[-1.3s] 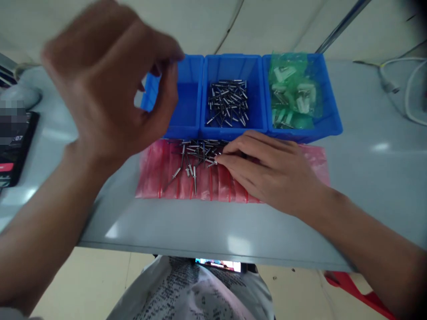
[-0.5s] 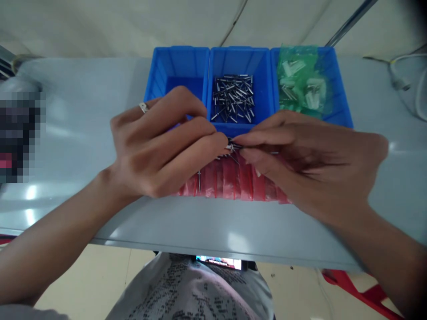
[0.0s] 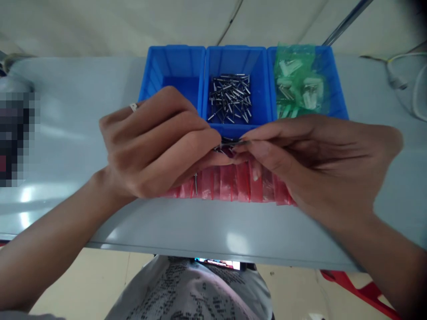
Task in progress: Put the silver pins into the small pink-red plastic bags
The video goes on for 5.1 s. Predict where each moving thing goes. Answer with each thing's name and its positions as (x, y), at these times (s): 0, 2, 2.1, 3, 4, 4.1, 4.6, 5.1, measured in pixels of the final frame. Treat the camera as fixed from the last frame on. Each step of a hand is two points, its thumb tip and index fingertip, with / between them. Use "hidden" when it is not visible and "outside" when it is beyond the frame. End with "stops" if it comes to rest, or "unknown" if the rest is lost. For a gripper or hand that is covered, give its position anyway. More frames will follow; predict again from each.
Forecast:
silver rivet pin: hidden hidden hidden hidden (239, 138) (237, 141) (265, 99) hidden
left hand: (205, 153)/(209, 137) (185, 125)/(204, 111) (185, 126)/(204, 113) (189, 130)/(206, 118) (195, 144)/(209, 136) (196, 149)/(207, 139) (184, 138)/(201, 119) (185, 141)/(199, 127)
right hand: (249, 140)/(249, 128) (234, 160)/(218, 160) unknown

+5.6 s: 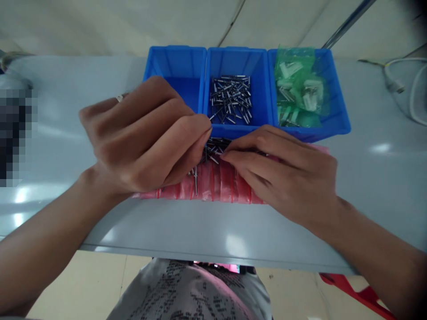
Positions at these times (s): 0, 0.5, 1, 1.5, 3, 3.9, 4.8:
left hand: (186, 144)/(197, 132) (186, 146)/(197, 135) (186, 151)/(201, 139) (183, 145)/(197, 139) (190, 158)/(210, 135) (180, 149)/(167, 158) unknown
right hand: (236, 160)/(223, 161) (234, 160)/(219, 157) (230, 159)/(217, 153) (226, 164)/(213, 158) (258, 141)/(261, 127) (224, 171)/(209, 165) (242, 152)/(227, 145)

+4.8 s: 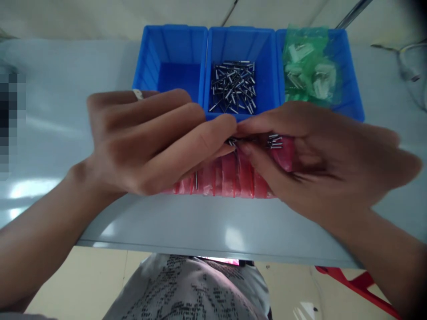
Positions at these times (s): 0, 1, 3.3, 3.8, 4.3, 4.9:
silver rivet pin: (234, 140) (245, 135) hidden hidden hidden hidden
right hand: (247, 144)/(231, 136) (261, 134)/(271, 118) (261, 130)/(275, 112) (285, 113)/(278, 80) (235, 159)/(219, 159) (244, 145)/(236, 143)

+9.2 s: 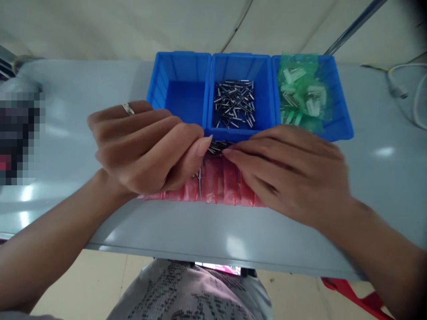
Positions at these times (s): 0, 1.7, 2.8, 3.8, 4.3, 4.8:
right hand: (240, 162)/(226, 153) (253, 159)/(264, 145) (232, 180)/(217, 177) (253, 152)/(254, 138) (281, 125)/(292, 73) (243, 161)/(228, 157)

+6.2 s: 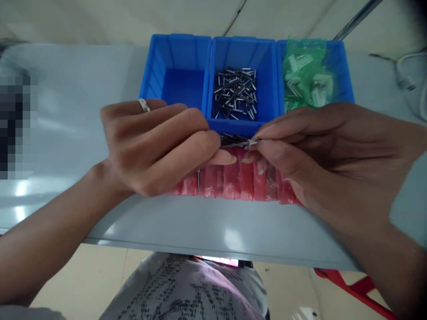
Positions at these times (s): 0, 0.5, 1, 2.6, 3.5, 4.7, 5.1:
left hand: (211, 157)/(203, 143) (198, 142)/(197, 125) (197, 139)/(201, 128) (194, 129)/(175, 139) (180, 119)/(154, 141) (210, 147)/(208, 134) (209, 157)/(208, 139)
right hand: (260, 145)/(270, 128) (252, 149)/(233, 140) (240, 154)/(224, 155) (254, 148)/(238, 148) (190, 166)/(189, 164) (258, 140)/(266, 121) (261, 141)/(266, 124)

